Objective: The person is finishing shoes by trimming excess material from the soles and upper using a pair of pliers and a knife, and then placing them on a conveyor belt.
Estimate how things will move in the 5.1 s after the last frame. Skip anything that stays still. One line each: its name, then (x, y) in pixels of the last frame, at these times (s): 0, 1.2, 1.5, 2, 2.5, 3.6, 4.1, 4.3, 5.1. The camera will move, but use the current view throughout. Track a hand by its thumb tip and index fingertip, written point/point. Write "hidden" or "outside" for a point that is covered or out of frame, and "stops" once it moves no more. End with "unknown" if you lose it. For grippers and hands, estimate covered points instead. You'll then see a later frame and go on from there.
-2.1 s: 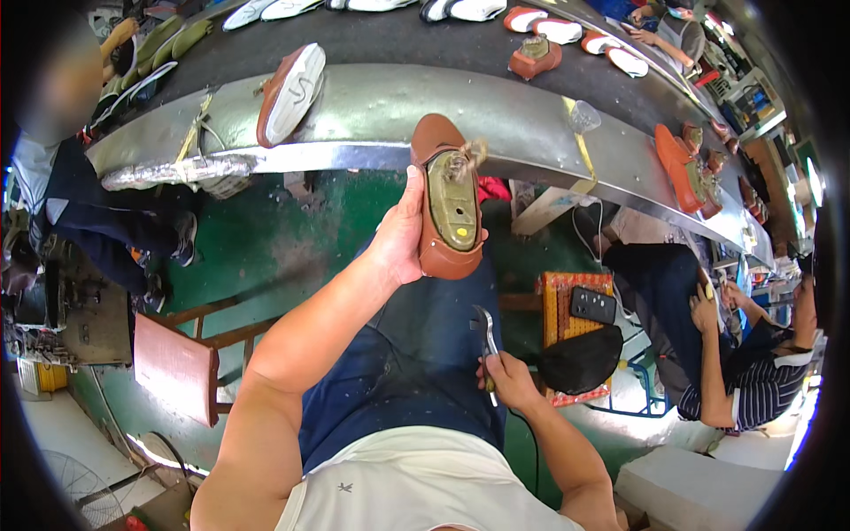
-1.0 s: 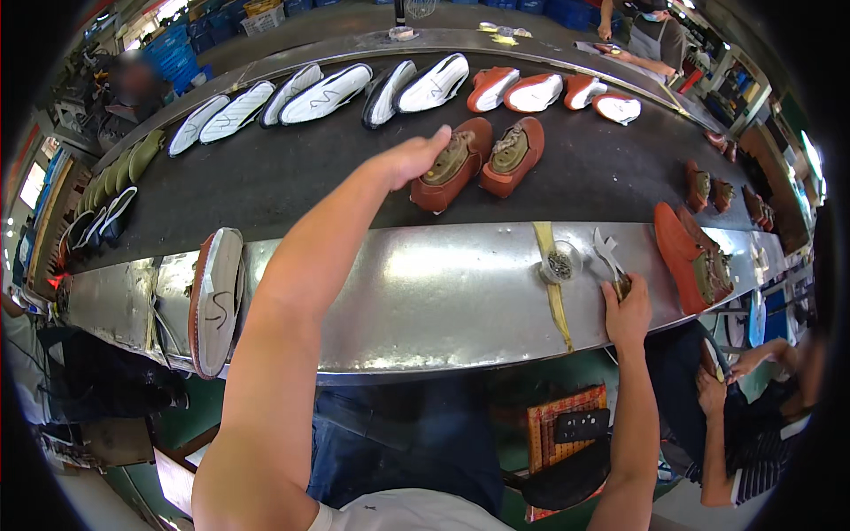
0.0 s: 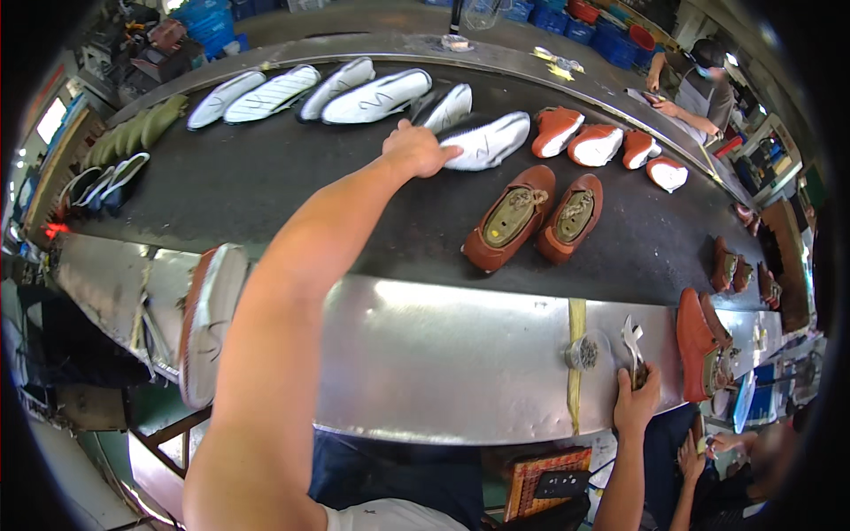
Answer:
metal lasting pliers: (635, 352) (459, 493) (427, 516) (428, 499) (431, 500) (405, 524) outside (412, 529) outside
brown leather shoe with white bottom: (210, 324) (176, 322) (192, 477) outside (357, 527) outside (374, 530) outside outside
black leather shoe with white bottom: (483, 141) (303, 357) stops
black leather shoe with white bottom: (444, 110) (239, 336) stops
left hand: (461, 151)/(421, 145) (184, 328)/(178, 315) (198, 504)/(200, 457) outside/(353, 512) (389, 521)/(405, 498) (362, 515)/(378, 492) (382, 513)/(391, 487) (378, 511)/(392, 492) outside
right hand: (625, 374)/(644, 366) (445, 514)/(460, 501) outside/(420, 526) (409, 514)/(419, 508) (418, 520)/(427, 510) outside outside outside outside

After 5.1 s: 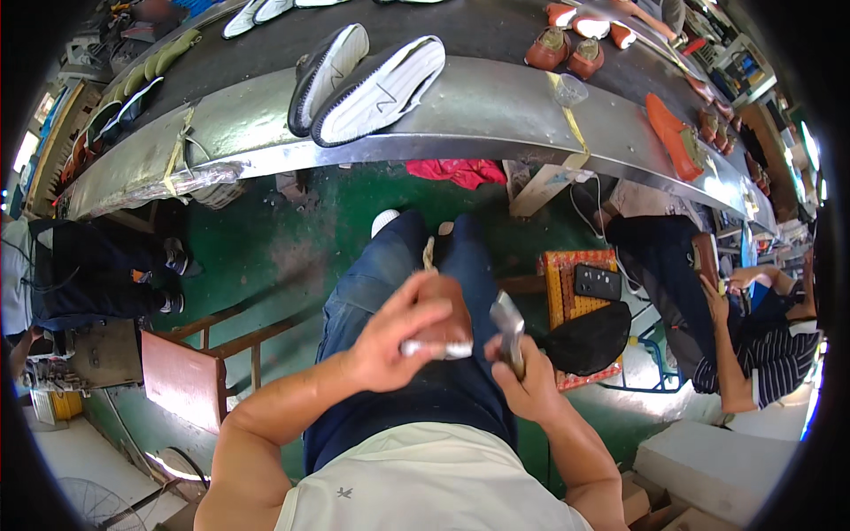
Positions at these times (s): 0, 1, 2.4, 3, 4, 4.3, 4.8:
metal lasting pliers: (510, 336) (500, 261) (463, 340) (467, 313) (484, 312) (472, 316) (441, 324)
brown leather shoe with white bottom: (438, 316) (446, 303) (447, 327) (441, 319) (439, 319) (433, 319) (409, 329)
left hand: (437, 347)/(447, 303) (440, 337)/(423, 269) (431, 341)/(432, 308) (427, 313)/(427, 288) (456, 281)/(455, 250) (437, 294)/(452, 256) (408, 310)/(413, 271)
right hand: (486, 377)/(488, 346) (461, 318)/(481, 273) (485, 363)/(490, 349) (482, 338)/(486, 321) (474, 328)/(471, 336) (463, 335)/(464, 330) (446, 349)/(452, 333)

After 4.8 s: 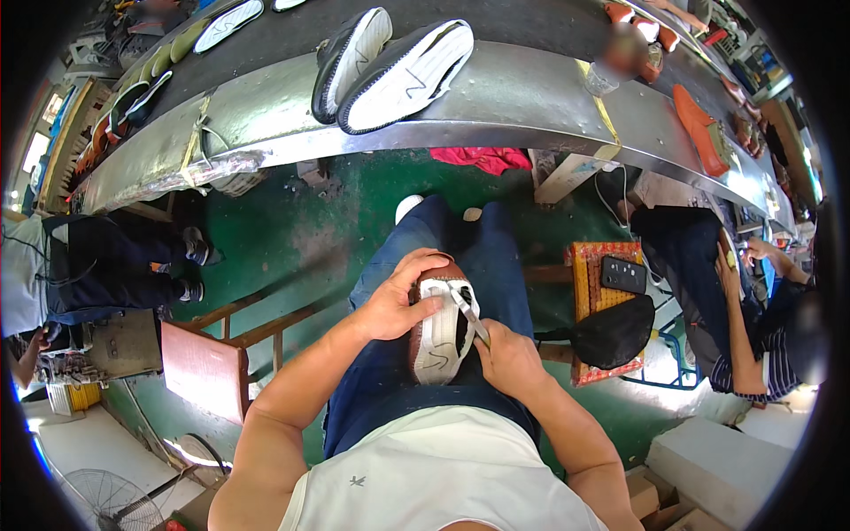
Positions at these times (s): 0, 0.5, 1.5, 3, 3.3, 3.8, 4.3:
metal lasting pliers: (471, 317) (458, 274) (550, 335) (500, 331) (499, 318) (515, 329) (500, 302)
brown leather shoe with white bottom: (440, 323) (429, 316) (472, 306) (466, 318) (470, 320) stops
left hand: (439, 303)/(445, 263) (431, 282)/(432, 249) (502, 257)/(483, 242) (460, 339)/(448, 290) (459, 331)/(449, 290) (463, 327)/(480, 297) (466, 337)/(459, 296)
right hand: (475, 342)/(483, 327) (468, 301)/(480, 303) (535, 362)/(531, 350) (518, 359)/(515, 341) (506, 342)/(511, 334) (517, 344)/(509, 351) (509, 316)/(522, 324)

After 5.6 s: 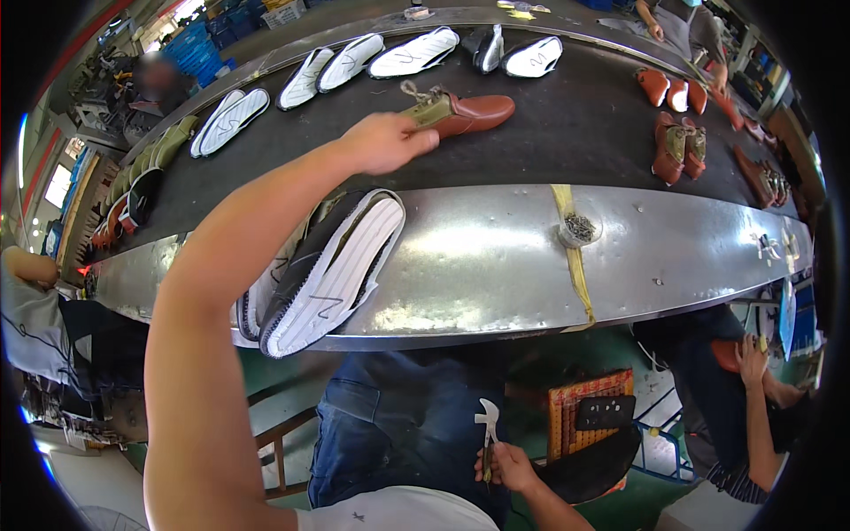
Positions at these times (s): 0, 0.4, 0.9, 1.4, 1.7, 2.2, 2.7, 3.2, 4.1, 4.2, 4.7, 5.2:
metal lasting pliers: (489, 435) (484, 466) (425, 509) (400, 472) (407, 474) (409, 451) (461, 449) (452, 496) (460, 466) (461, 462) (445, 440) (504, 471)
brown leather shoe with white bottom: (458, 114) (446, 133) stops
black leather shoe with white bottom: (332, 272) (357, 341) (388, 491) (380, 477) (382, 471) (394, 459) (427, 454) (446, 450) (435, 450) (433, 447) (434, 444) (407, 464)
left hand: (427, 161)/(415, 138) (382, 340)/(375, 253) (375, 484)/(370, 453) (355, 457)/(352, 435) (357, 460)/(355, 434) (369, 460)/(354, 420) (398, 482)/(396, 431) (410, 496)/(406, 451) (416, 468)/(417, 442) (417, 468)/(423, 441) (410, 476)/(394, 441) (380, 497)/(371, 450)
right hand: (497, 442)/(479, 455) (476, 483)/(471, 478) outside/(423, 521) (405, 495)/(412, 484) (424, 495)/(428, 486) (403, 484)/(423, 469) (448, 478)/(451, 469) (470, 516)/(471, 494) (469, 481)/(475, 473) (473, 484)/(479, 478) (450, 465)/(466, 458) (494, 489)/(492, 483)

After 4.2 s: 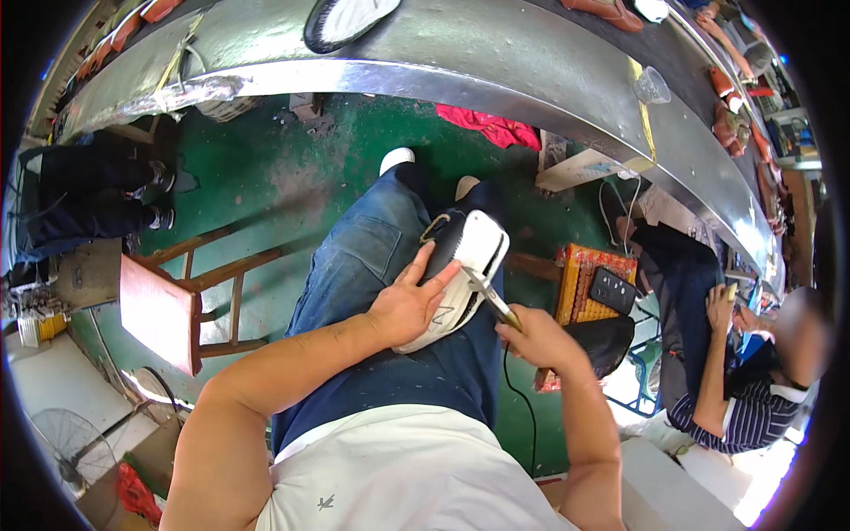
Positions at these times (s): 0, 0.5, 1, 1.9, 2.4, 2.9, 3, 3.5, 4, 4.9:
metal lasting pliers: (491, 296) (482, 261) (531, 319) (482, 328) (460, 322) (482, 302) (472, 307) (510, 295) (458, 297) (501, 286)
black leather shoe with white bottom: (452, 279) (450, 278) (466, 270) (449, 301) (448, 292) (457, 287) (456, 285) (453, 282) (450, 292) outside
left hand: (438, 296)/(453, 260) (426, 307)/(413, 258) (434, 300)/(455, 211) (432, 291)/(426, 283) (432, 293)/(432, 262) (442, 304)/(434, 253) (439, 302)/(440, 252) (441, 298)/(462, 265) (436, 314)/(417, 259) outside
right hand: (502, 325)/(507, 321) (486, 292)/(500, 290) (520, 338)/(511, 335) (487, 363)/(489, 345) (461, 349)/(470, 344) (477, 330)/(473, 325) (463, 328)/(456, 330) (508, 310)/(496, 314) (469, 315)/(483, 319) (509, 297)/(486, 311)

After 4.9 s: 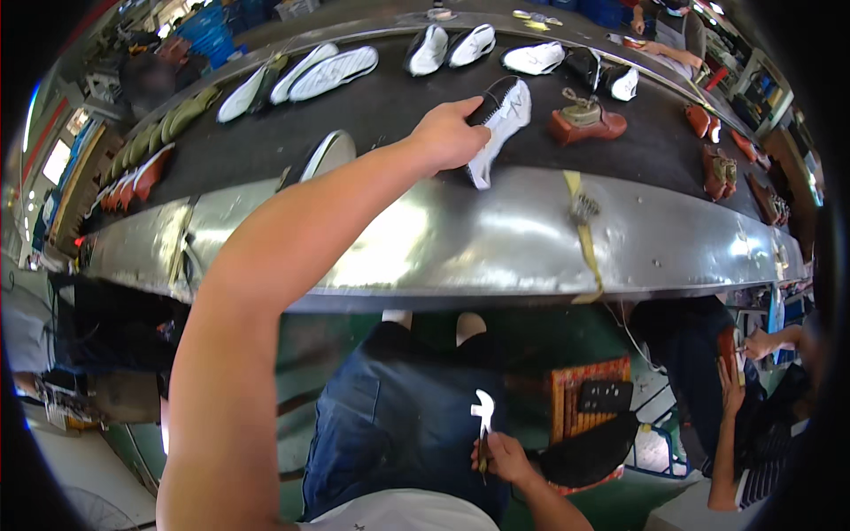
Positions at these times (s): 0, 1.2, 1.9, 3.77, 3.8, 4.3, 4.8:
metal lasting pliers: (485, 425) (473, 428) (486, 460) (429, 419) (429, 414) (455, 397) (492, 423)
black leather shoe with white bottom: (495, 129) (516, 137) stops
black leather shoe with white bottom and loose lace: (426, 49) (311, 293) (416, 451) (351, 462) (358, 460) (392, 443) (416, 465)
left hand: (484, 141)/(473, 105) (299, 387)/(299, 313) (449, 415)/(434, 370) (360, 440)/(353, 401) (360, 447)/(353, 408) (329, 379)/(334, 380) (412, 452)/(421, 431)
right hand: (492, 435)/(475, 447) (480, 435)/(460, 447) (472, 484)/(474, 471) (408, 458)/(427, 440) (408, 449)/(426, 433) (436, 432)/(439, 418) (469, 454)/(481, 446)

